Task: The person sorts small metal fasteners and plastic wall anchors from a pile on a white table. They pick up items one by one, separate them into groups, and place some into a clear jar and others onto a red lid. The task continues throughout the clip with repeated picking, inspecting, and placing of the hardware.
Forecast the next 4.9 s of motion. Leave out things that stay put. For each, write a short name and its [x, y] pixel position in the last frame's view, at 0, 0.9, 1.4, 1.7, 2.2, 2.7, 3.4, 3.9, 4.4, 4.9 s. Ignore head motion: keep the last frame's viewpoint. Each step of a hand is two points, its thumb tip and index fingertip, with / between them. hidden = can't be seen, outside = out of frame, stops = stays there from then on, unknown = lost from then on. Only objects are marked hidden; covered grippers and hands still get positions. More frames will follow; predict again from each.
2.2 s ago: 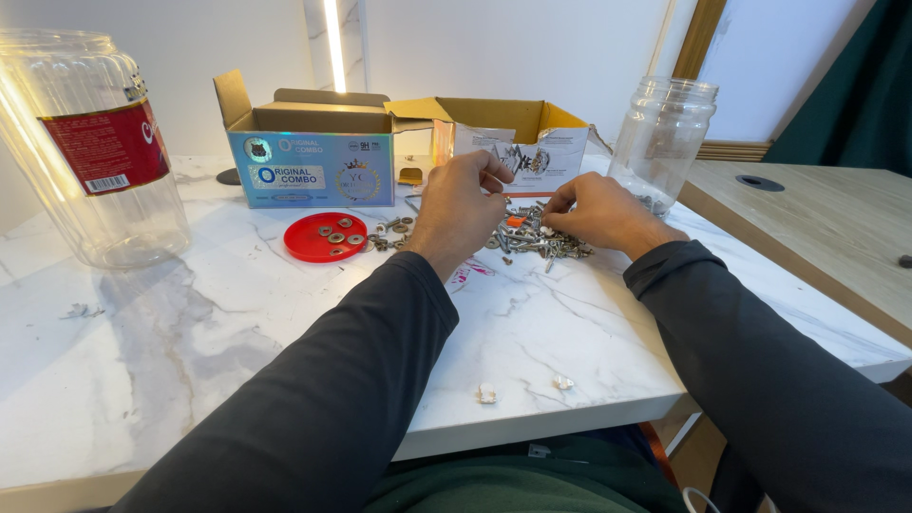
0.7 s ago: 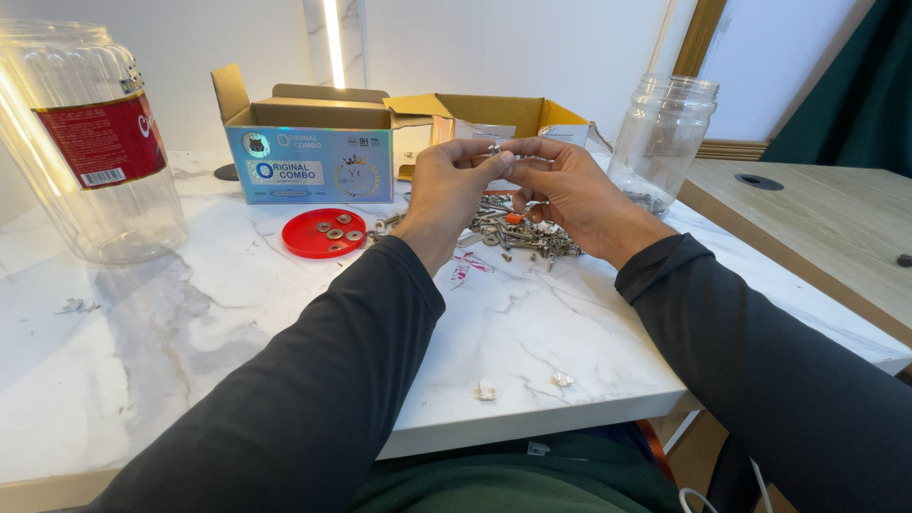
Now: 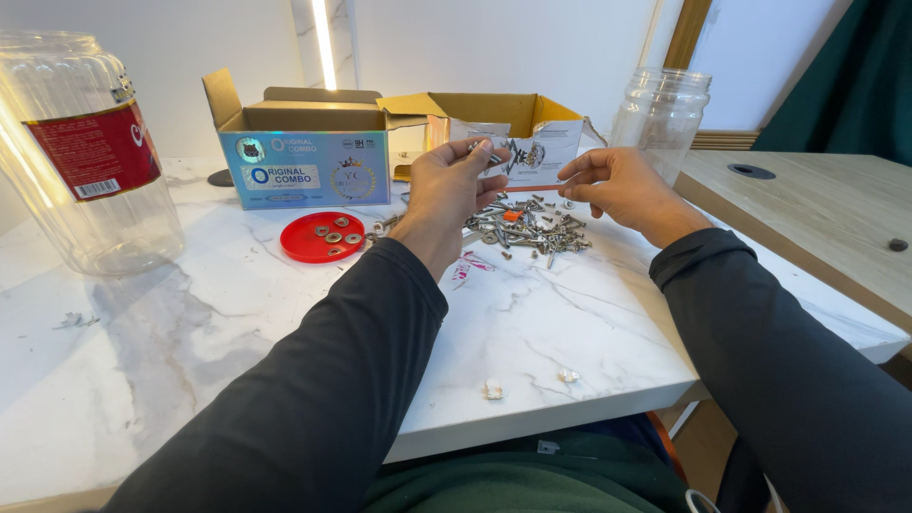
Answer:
handful of metal screws: [492, 155] [492, 162] [482, 174] [480, 177] [450, 161] [445, 165] [439, 170] [456, 174] [485, 179] [496, 177]
left hand: [485, 145]/[493, 147] [483, 157]/[488, 149] [466, 166]/[472, 151] [461, 171]/[469, 159] [446, 153]/[443, 132] [439, 158]/[430, 137] [434, 158]/[447, 142] [452, 165]/[471, 140] [481, 171]/[501, 150] [493, 160]/[509, 147]
right hand: [566, 194]/[562, 184] [554, 223]/[552, 216] [552, 218]/[562, 217] [555, 217]/[560, 214] [491, 164]/[492, 154] [453, 168]/[455, 153] [447, 172]/[447, 157] [463, 172]/[461, 151] [482, 180]/[481, 168] [500, 172]/[498, 172]

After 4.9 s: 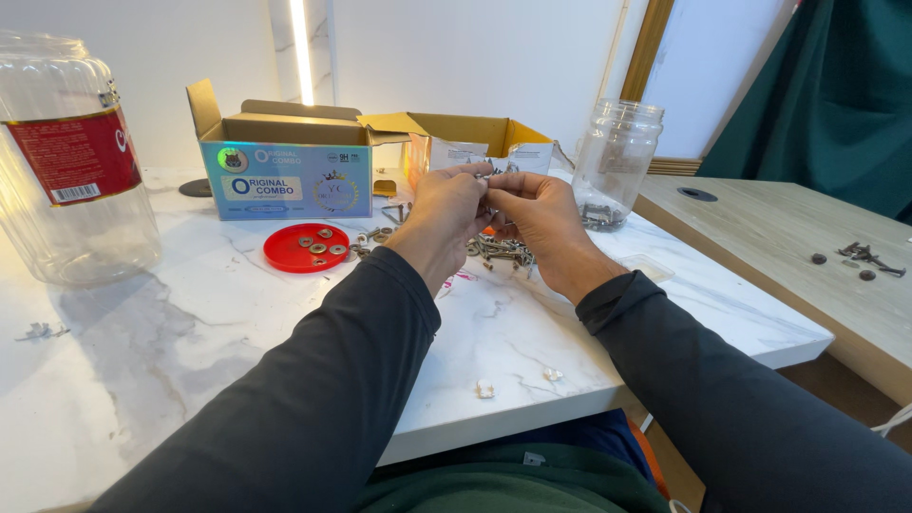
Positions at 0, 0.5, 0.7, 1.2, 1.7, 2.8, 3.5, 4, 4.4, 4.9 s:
handful of metal screws: [482, 195] [488, 210] [488, 198] [495, 194] [501, 197] [476, 195] [400, 186] [403, 188] [408, 187] [408, 183]
small metal fastener: hidden [499, 184] [529, 156] [639, 85] hidden hidden hidden hidden hidden hidden
left hand: [479, 181]/[492, 168] [483, 193]/[483, 175] [486, 192]/[485, 172] [494, 191]/[493, 168] [497, 194]/[503, 170] [472, 185]/[478, 166] [383, 171]/[394, 159] [386, 170]/[395, 154] [401, 176]/[408, 158] [398, 180]/[403, 158]
right hand: [487, 192]/[484, 192] [503, 191]/[505, 190] [533, 162]/[539, 158] [643, 83]/[640, 78] [625, 118]/[636, 103] [511, 133]/[511, 124] [400, 169]/[405, 152] [406, 195]/[402, 174] [411, 191]/[408, 175] [436, 183]/[428, 155]

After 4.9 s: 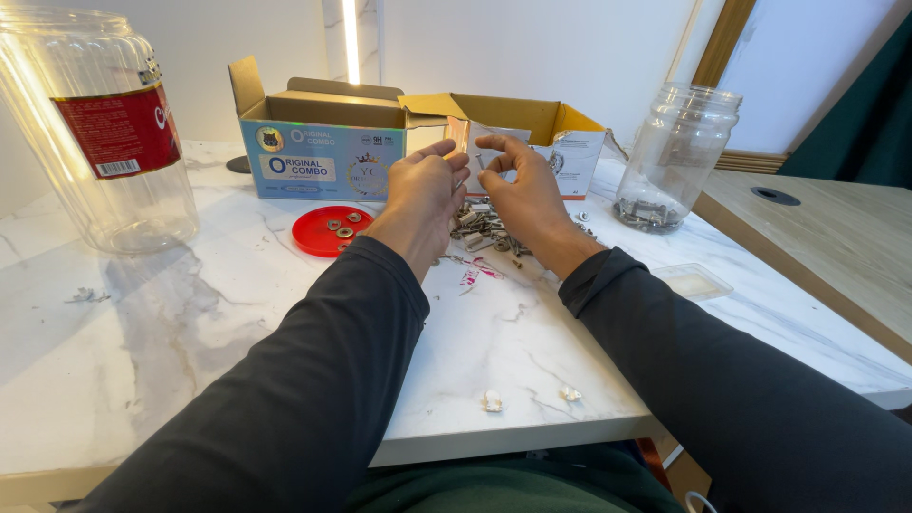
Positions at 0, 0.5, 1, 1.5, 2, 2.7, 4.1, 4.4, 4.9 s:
long silver screw: hidden hidden hidden hidden hidden hidden [487, 157] [498, 127] [468, 116]
left hand: [443, 168]/[450, 144] [444, 156]/[428, 125] [434, 157]/[429, 129] [428, 152]/[431, 143] [416, 105]/[430, 125] [407, 90]/[430, 120] [446, 95]/[443, 98] [487, 130]/[489, 124] [460, 117]/[462, 102]
right hand: [483, 172]/[476, 142] [473, 165]/[470, 164] [477, 165]/[474, 164] [466, 169]/[462, 166] [457, 180]/[457, 179] [474, 181]/[471, 169] [502, 155]/[509, 139] [499, 137]/[507, 122] [501, 116]/[499, 108]

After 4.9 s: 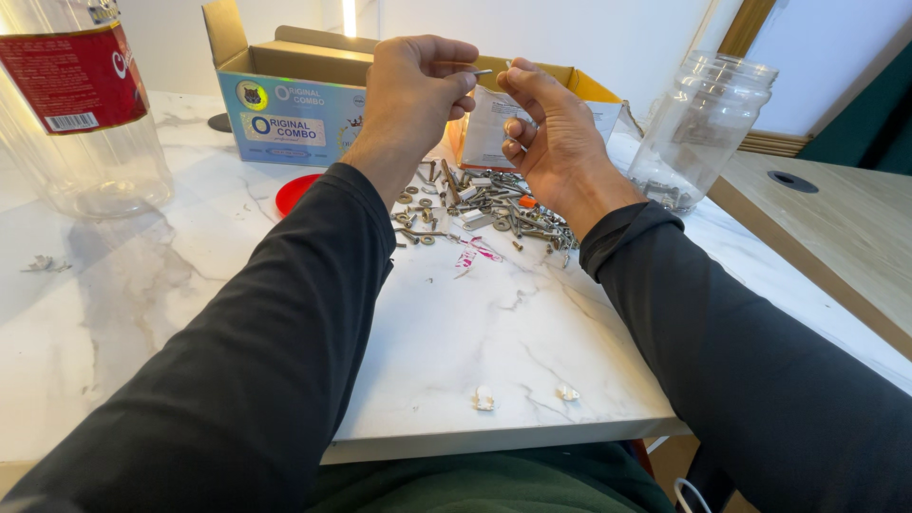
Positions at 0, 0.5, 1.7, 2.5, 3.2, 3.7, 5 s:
long silver screw: [480, 73] [397, 65] hidden hidden hidden hidden hidden
short silver screw: [509, 64] [493, 91] [482, 101] [464, 100] [411, 71] [455, 105] hidden
left hand: [471, 74]/[473, 56] [381, 55]/[384, 47] [403, 67]/[410, 56] [463, 106]/[461, 103] [409, 77]/[413, 83] [450, 106]/[459, 108] [332, 77]/[335, 80]
right hand: [518, 73]/[516, 64] [508, 84]/[498, 94] [500, 92]/[486, 100] [458, 129]/[468, 119] [459, 124]/[467, 110] [452, 123]/[458, 122] [446, 139]/[444, 136]

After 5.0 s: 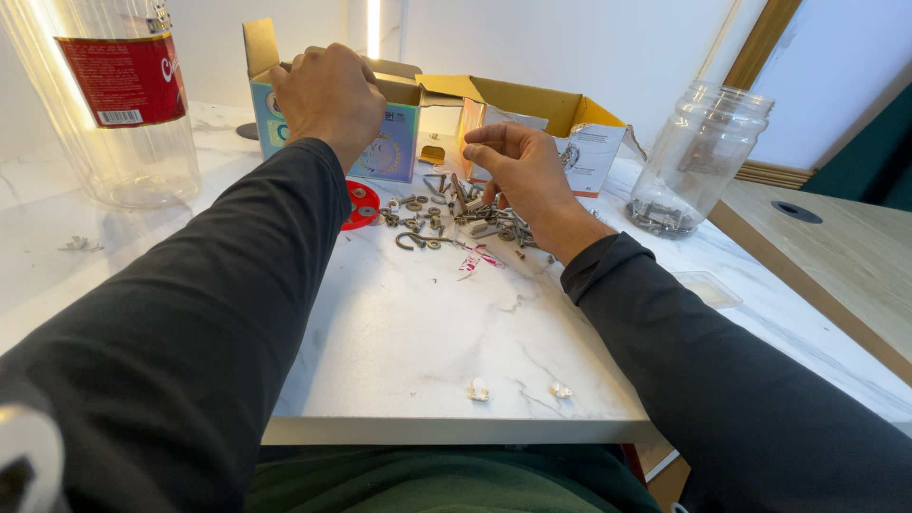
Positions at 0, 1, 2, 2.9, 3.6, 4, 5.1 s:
red plastic lid: [358, 205] [358, 205] [358, 205] [358, 205] [358, 205] [339, 225] [338, 244]
small metal washer: hidden hidden hidden hidden hidden [431, 224] [405, 188]
left hand: [365, 91]/[366, 94] [498, 211]/[497, 203] [478, 191]/[485, 181] [427, 133]/[430, 127] [366, 271]/[352, 197] [381, 269]/[363, 199] [380, 260]/[383, 199]
right hand: [468, 150]/[466, 148] [517, 206]/[514, 197] [492, 207]/[495, 197] [453, 247]/[456, 240] [436, 249]/[440, 242] [435, 233]/[441, 227] [407, 182]/[415, 188]

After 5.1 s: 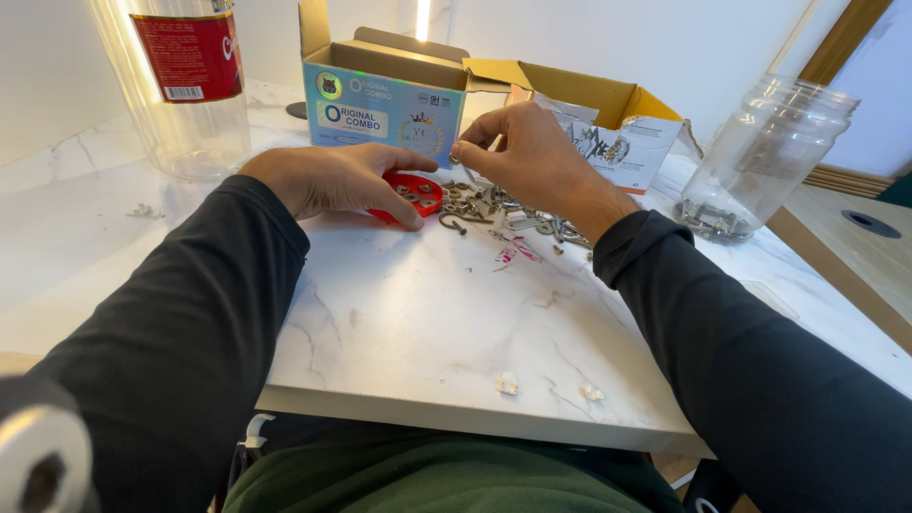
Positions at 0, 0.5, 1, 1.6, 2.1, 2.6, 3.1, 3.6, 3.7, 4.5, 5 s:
red plastic lid: [408, 197] [413, 188] [399, 177] [390, 173] [397, 172] [394, 176] [382, 172] [385, 172] [385, 171] [395, 172] [394, 170]
small metal washer: [455, 158] [423, 172] [409, 178] hidden hidden hidden hidden hidden hidden hidden hidden
left hand: [426, 230]/[430, 169] [434, 230]/[435, 168] [433, 224]/[437, 167] [420, 208]/[402, 162] [426, 207]/[407, 171] [414, 212]/[406, 145] [402, 203]/[383, 141] [410, 206]/[397, 153] [410, 204]/[396, 154] [422, 208]/[408, 154] [421, 208]/[410, 156]
right hand: [457, 152]/[464, 159] [422, 166]/[431, 167] [420, 182]/[421, 180] [467, 188]/[470, 181] [457, 208]/[459, 195] [470, 194]/[463, 188] [451, 207]/[454, 199] [464, 199]/[459, 191] [462, 206]/[463, 195] [481, 181]/[483, 143] [490, 184]/[485, 175]

